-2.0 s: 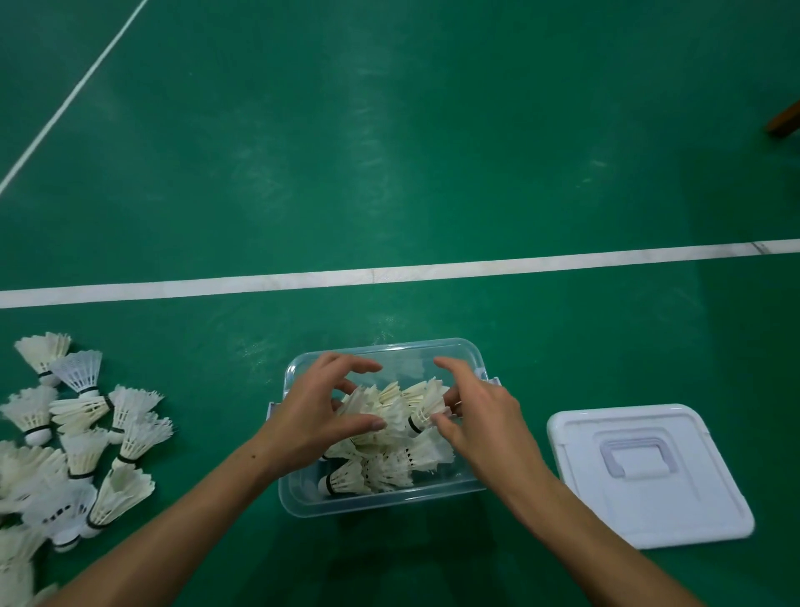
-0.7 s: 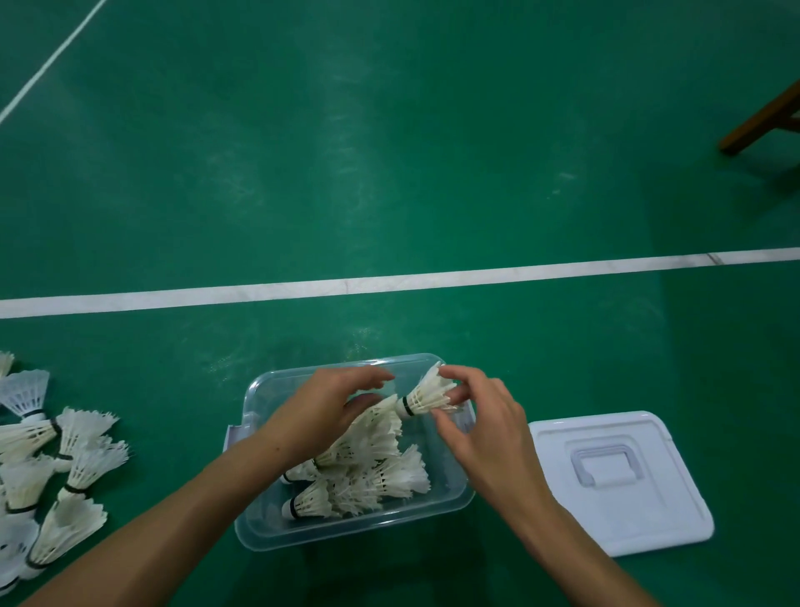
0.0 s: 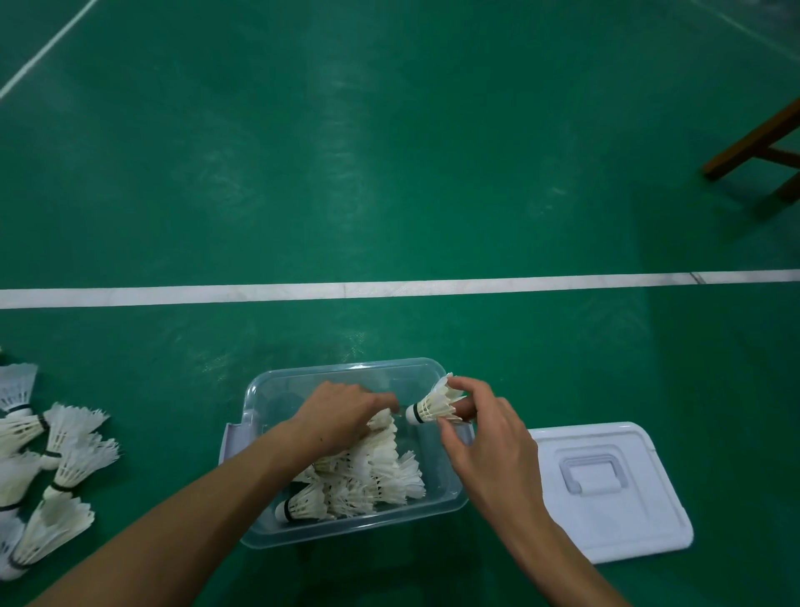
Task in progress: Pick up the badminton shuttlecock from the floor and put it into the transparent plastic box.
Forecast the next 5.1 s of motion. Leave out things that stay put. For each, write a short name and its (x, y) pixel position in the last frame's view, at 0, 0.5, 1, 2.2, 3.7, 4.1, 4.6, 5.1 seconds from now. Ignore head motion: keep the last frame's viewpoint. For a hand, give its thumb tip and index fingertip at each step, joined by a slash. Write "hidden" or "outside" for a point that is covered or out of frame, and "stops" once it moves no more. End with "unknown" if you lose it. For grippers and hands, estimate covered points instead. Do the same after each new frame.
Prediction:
cream feather shuttlecock: (435, 403) (395, 392) (364, 407) hidden hidden hidden hidden hidden
white feather shuttlecock: (82, 461) (82, 461) (82, 461) hidden (62, 474) (91, 415) (352, 378) (416, 419)
cream feather shuttlecock: (50, 529) (50, 529) (50, 529) hidden (76, 548) (66, 526) (194, 410) (294, 425)
bluish-white shuttlecock: outside outside outside hidden outside outside (139, 472) (242, 477)
white feather shuttlecock: (69, 429) (69, 429) (69, 429) hidden (64, 438) (127, 423) stops
left hand: (375, 416)/(399, 400) (363, 418)/(374, 389) (360, 420)/(352, 390) (124, 478)/(93, 415) (55, 555)/(72, 511) (53, 541)/(30, 540) (168, 441)/(151, 433) (274, 448)/(267, 439)
right hand: (439, 421)/(449, 382) (394, 409)/(402, 382) (379, 412)/(379, 388) (237, 441)/(252, 376) (84, 477)/(71, 406) (119, 417)/(136, 340) (380, 388)/(393, 331) (439, 432)/(443, 373)

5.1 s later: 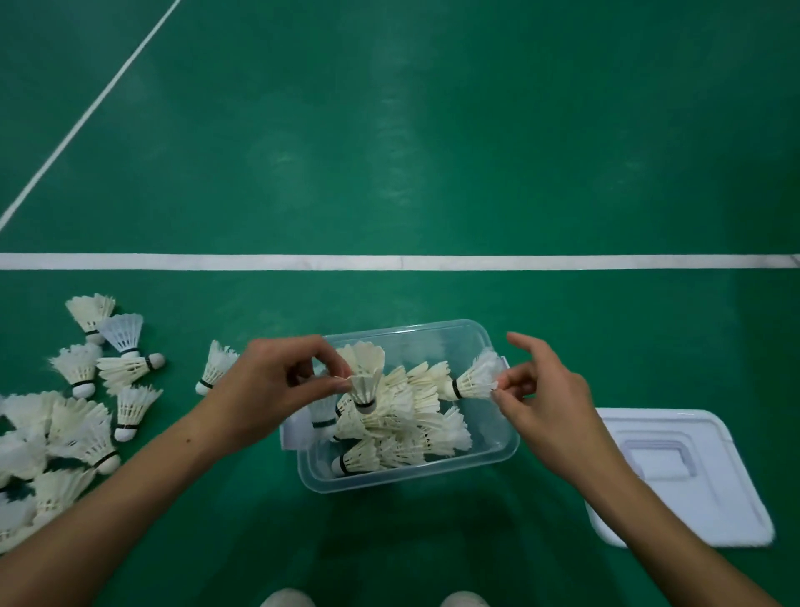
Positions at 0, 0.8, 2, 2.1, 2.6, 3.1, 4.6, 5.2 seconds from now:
white feather shuttlecock: (475, 379) (448, 386) (444, 401) (451, 398) (457, 382) stops
cream feather shuttlecock: (362, 373) (381, 379) (389, 386) (391, 386) (404, 378) (401, 336) hidden hidden
bluish-white shuttlecock: (322, 407) (337, 422) (346, 422) (348, 424) (355, 413) (341, 344) (366, 333) (368, 369)
left hand: (348, 387)/(341, 380) (369, 399)/(361, 394) (380, 402)/(371, 398) (384, 404)/(375, 400) (395, 394)/(386, 387) (365, 343)/(364, 309) (375, 355)/(374, 307) (306, 364)/(301, 325)
right hand: (498, 393)/(505, 337) (453, 399)/(464, 354) (490, 389)/(476, 354) (491, 383)/(476, 354) (482, 368)/(471, 336) (409, 350)/(410, 307) (373, 359)/(378, 314) (372, 378)/(376, 352)

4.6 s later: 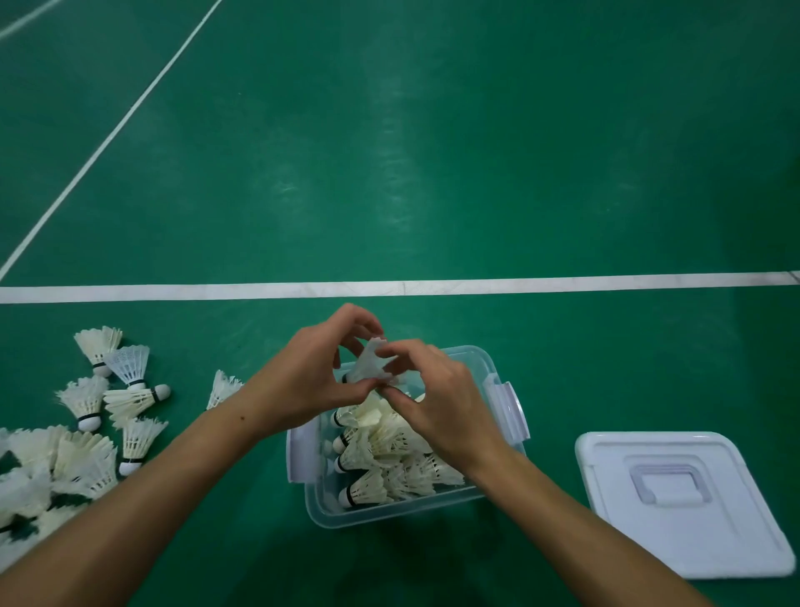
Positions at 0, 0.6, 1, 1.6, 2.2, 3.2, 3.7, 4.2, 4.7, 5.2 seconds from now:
bluish-white shuttlecock: (370, 364) (372, 399) (373, 400) (373, 400) (373, 400) (373, 400) (373, 400) hidden hidden hidden
white feather shuttlecock: (224, 390) (224, 390) (224, 390) (224, 390) (224, 390) (257, 357) (437, 377) (386, 399) stops
cream feather shuttlecock: (134, 402) (134, 402) (134, 402) (134, 402) (134, 402) (225, 344) (360, 361) (348, 365) (384, 387) (434, 366)
white feather shuttlecock: (138, 443) (138, 443) (138, 443) (138, 443) (138, 443) (192, 414) (331, 427) (325, 426) (331, 417) (335, 403)
left hand: (379, 386)/(378, 339) (311, 396)/(306, 357) (275, 415)/(270, 378) (156, 448)/(127, 399) (156, 441)/(151, 385) (194, 368)/(183, 366) (347, 386)/(341, 379) (340, 388)/(339, 380) (372, 389)/(374, 383) (352, 360)/(354, 337)
right hand: (378, 390)/(381, 345) (376, 408)/(380, 381) (375, 413)/(383, 378) (222, 405)/(233, 365) (224, 390)/(209, 354) (268, 357)/(273, 310) (451, 376)/(462, 336) (390, 400)/(398, 346) (404, 388)/(406, 323) (442, 377)/(451, 343)

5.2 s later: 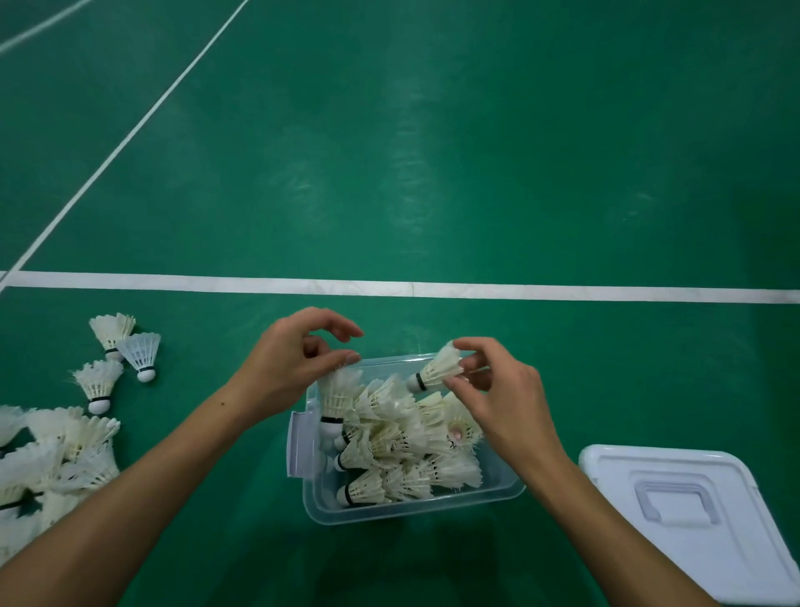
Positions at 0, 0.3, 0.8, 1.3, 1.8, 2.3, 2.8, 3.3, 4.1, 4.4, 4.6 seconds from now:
cream feather shuttlecock: (438, 368) (423, 391) (406, 393) hidden hidden hidden hidden hidden hidden hidden hidden
white feather shuttlecock: (336, 399) (323, 406) (345, 415) (385, 403) (436, 382) (436, 390) (424, 394) hidden hidden hidden hidden
left hand: (354, 358)/(358, 335) (335, 364)/(335, 344) (362, 370)/(365, 347) (405, 350)/(407, 335) (386, 350)/(383, 339) (386, 408)/(392, 376) (393, 407)/(386, 372) (237, 400)/(212, 352) (93, 374)/(70, 329) (106, 370)/(78, 295) (110, 366)/(111, 320)
right hand: (444, 379)/(455, 345) (430, 402)/(441, 368) (411, 403)/(425, 365) (405, 413)/(408, 369) (450, 397)/(459, 396) (442, 395)/(446, 398) (439, 390)/(457, 373) (290, 395)/(308, 328) (120, 354)/(126, 314) (126, 342)/(118, 303) (135, 344)/(124, 318)

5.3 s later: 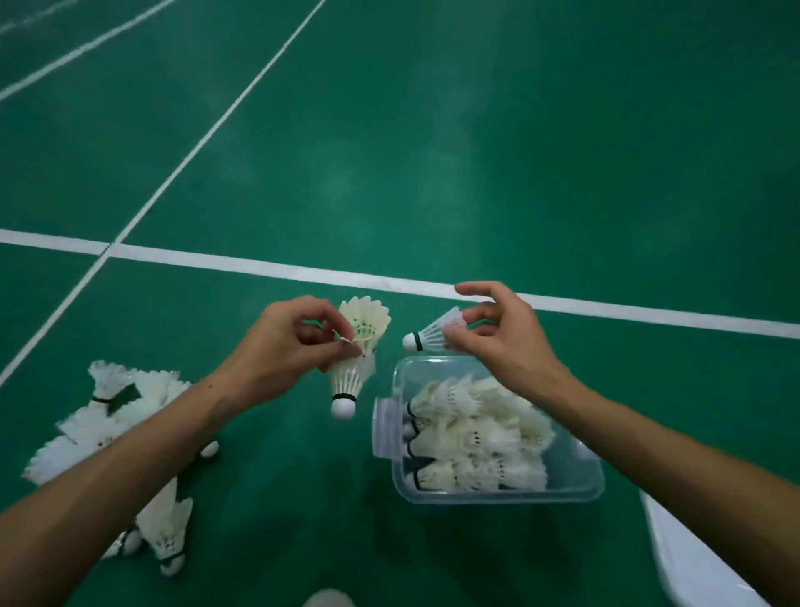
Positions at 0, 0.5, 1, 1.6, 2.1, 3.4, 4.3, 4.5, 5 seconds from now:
pale blue shuttlecock: (436, 333) (452, 476) (450, 475) (493, 467) (493, 467) (493, 467) hidden hidden hidden
cream feather shuttlecock: (362, 324) (409, 367) (426, 384) (485, 422) (478, 452) (480, 468) hidden hidden hidden
white feather shuttlecock: (349, 382) (408, 433) (406, 445) (441, 455) (433, 420) (521, 425) hidden hidden hidden
left hand: (355, 352)/(345, 339) (408, 400)/(398, 391) (415, 415)/(416, 406) (465, 424)/(468, 415) (431, 407)/(437, 381) (465, 436)/(470, 396) (477, 455)/(474, 412) (451, 416)/(436, 367) (194, 483)/(169, 438)
right hand: (449, 330)/(456, 295) (461, 466)/(464, 432) (441, 483)/(454, 451) (475, 426)/(476, 389) (494, 463)/(491, 431) (537, 439)/(541, 397) (507, 449)/(510, 401) (487, 403)/(494, 352) (233, 452)/(227, 402)

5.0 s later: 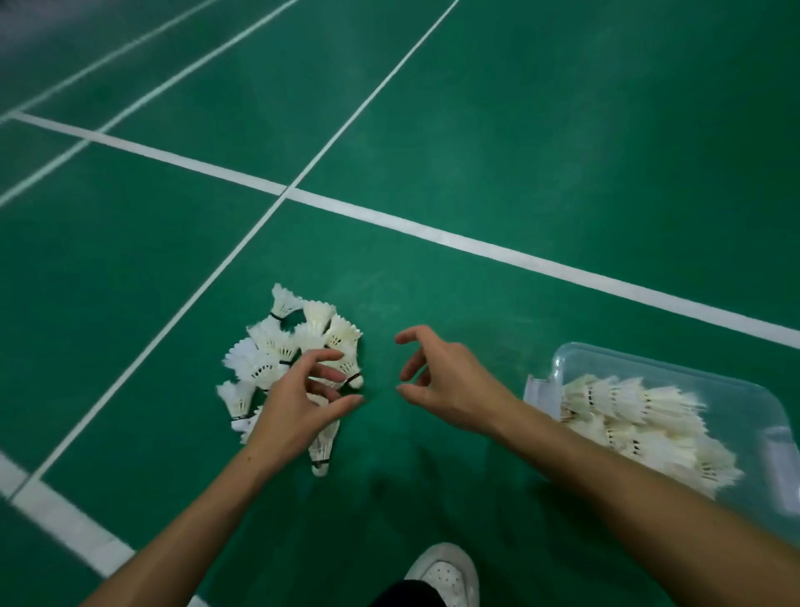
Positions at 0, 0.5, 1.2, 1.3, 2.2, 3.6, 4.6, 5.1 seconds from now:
white feather shuttlecock: (346, 367) (341, 368) (375, 371) (396, 360) (731, 468) hidden hidden hidden
nested cream feather shuttlecocks: (321, 444) (321, 444) (328, 451) (348, 444) (646, 424) (684, 437) (798, 476) (702, 487)
left hand: (359, 402)/(345, 359) (308, 435)/(295, 390) (335, 457)/(327, 415) (348, 451)/(340, 416) (638, 439)/(648, 405) (687, 443)/(694, 427) (697, 495)/(703, 446) (666, 489)/(675, 457)
right hand: (399, 385)/(398, 339) (347, 374)/(324, 346) (384, 367)/(376, 340) (400, 361)/(397, 335) (764, 479)/(792, 431) (737, 469)/(739, 413) outside (733, 511)/(755, 489)

